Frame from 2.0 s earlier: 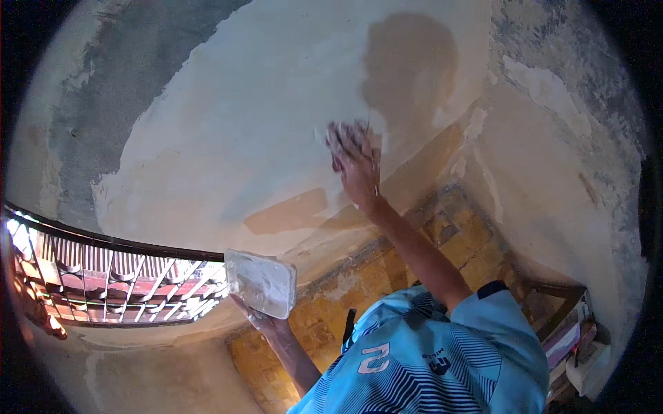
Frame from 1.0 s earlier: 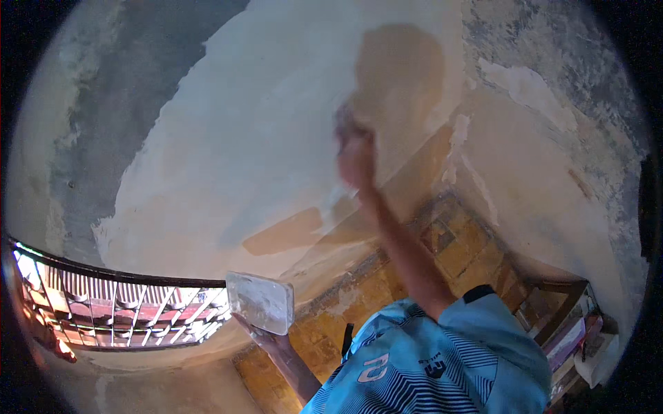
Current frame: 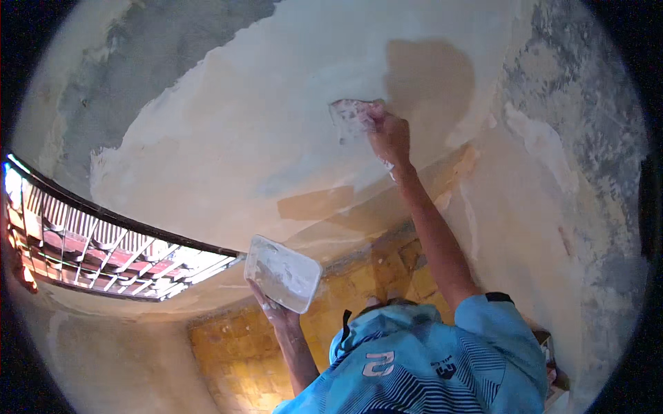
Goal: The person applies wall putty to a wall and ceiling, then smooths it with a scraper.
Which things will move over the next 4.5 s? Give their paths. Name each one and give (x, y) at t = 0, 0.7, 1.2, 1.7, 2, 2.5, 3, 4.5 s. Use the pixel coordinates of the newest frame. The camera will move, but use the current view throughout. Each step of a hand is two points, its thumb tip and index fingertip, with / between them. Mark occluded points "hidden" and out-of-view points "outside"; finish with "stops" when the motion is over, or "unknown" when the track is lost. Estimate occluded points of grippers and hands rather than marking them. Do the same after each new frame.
clear plastic tub of white putty: (283, 273) (317, 262) (321, 294) (274, 324) (270, 322) (263, 323) (257, 331) (280, 298)
red putty scraper: (354, 118) (452, 83) (326, 156) (263, 189) (332, 143) (347, 147) (374, 135) (326, 107)
left hand: (248, 282)/(261, 261) (286, 280)/(287, 259) (291, 316)/(294, 289) (243, 339)/(249, 316) (240, 338)/(246, 315) (235, 339)/(241, 317) (230, 348)/(235, 325) (246, 318)/(253, 293)
right hand: (362, 115)/(366, 114) (455, 91)/(453, 88) (335, 171)/(334, 158) (272, 204)/(265, 175) (322, 152)/(328, 132) (336, 162)/(343, 139) (366, 144)/(376, 127) (332, 111)/(338, 112)

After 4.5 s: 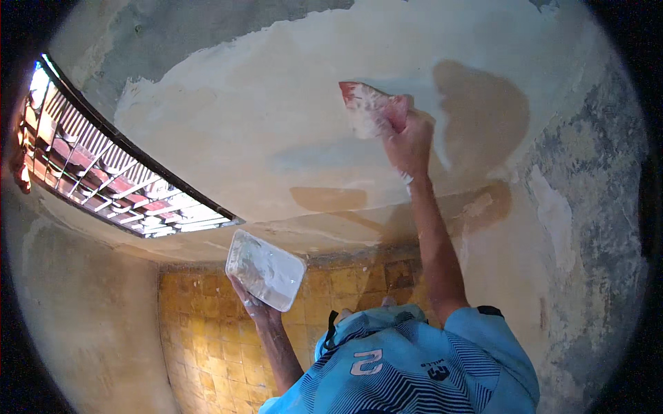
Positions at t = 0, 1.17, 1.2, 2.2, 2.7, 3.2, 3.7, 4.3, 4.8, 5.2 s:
clear plastic tub of white putty: (266, 270) (244, 281) (248, 285) (242, 287) (243, 288) (244, 284) (246, 286) (246, 288) (248, 285) (257, 286)
red putty scraper: (372, 110) (366, 116) (384, 108) (250, 274) (268, 259) (264, 275) (256, 285) (250, 285) (260, 269) (247, 262)
left hand: (229, 279)/(242, 257) (210, 291)/(225, 268) (211, 294)/(225, 271) (215, 296)/(229, 276) (210, 293)/(230, 272) (209, 288)/(230, 269) (212, 287)/(235, 268) (212, 289)/(232, 272) (220, 287)/(235, 269) (230, 285)/(241, 271)
right hand: (376, 115)/(381, 118) (349, 131)/(356, 125) (370, 125)/(374, 118) (256, 286)/(255, 276) (273, 270)/(272, 267) (271, 286)/(268, 279) (265, 289)/(252, 279) (249, 284)/(248, 281) (265, 281)/(264, 276) (250, 272)/(254, 263)

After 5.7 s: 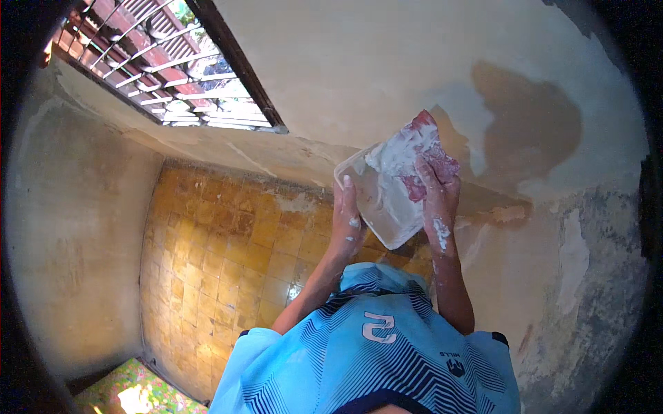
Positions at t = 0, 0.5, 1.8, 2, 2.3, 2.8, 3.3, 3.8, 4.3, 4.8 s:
clear plastic tub of white putty: (383, 193) (417, 185) (374, 188) (366, 192) (383, 204) (419, 211) (405, 206) (360, 211) (361, 196) (381, 184)
red putty scraper: (414, 155) (493, 155) (561, 101) (527, 76) (523, 79) (600, 109) (608, 138) (531, 98) (521, 64) (544, 55)
left hand: (344, 180)/(356, 167) (379, 168)/(397, 160) (334, 181)/(351, 164) (323, 186)/(343, 169) (342, 197)/(363, 179) (387, 204)/(397, 183) (367, 201)/(380, 179) (318, 207)/(336, 185) (320, 191)/(336, 171) (343, 177)/(357, 156)
right hand: (422, 163)/(420, 155) (502, 168)/(501, 157) (543, 112)/(546, 114) (502, 96)/(515, 85) (508, 103)/(521, 85) (581, 113)/(585, 111) (597, 136)/(604, 131) (509, 120)/(529, 96) (504, 101)/(528, 66) (526, 76)/(541, 53)

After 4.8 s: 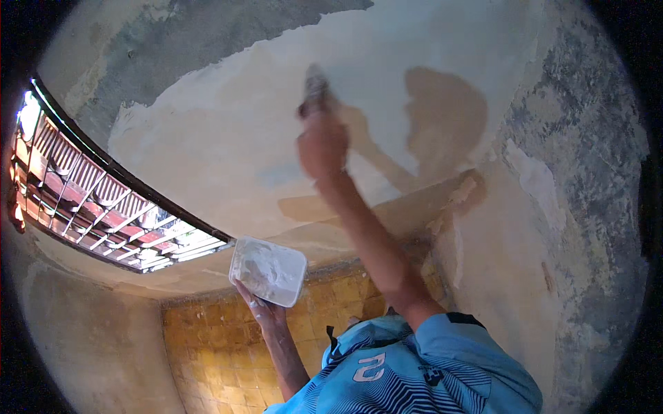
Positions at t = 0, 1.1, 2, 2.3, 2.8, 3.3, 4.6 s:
clear plastic tub of white putty: (268, 272) (288, 270) (264, 276) (260, 285) (246, 290) (234, 296) hidden
red putty scraper: (315, 91) (428, 67) (282, 122) (409, 99) (390, 113) (330, 152) (448, 69)
left hand: (235, 283)/(247, 262) (253, 283)/(263, 260) (231, 290)/(241, 268) (228, 298)/(238, 276) (214, 303)/(226, 281) (205, 305)/(216, 285) unknown
right hand: (307, 129)/(316, 90) (422, 93)/(420, 74) (303, 150)/(299, 111) (394, 129)/(400, 105) (384, 129)/(393, 101) (324, 169)/(329, 141) (424, 93)/(432, 73)

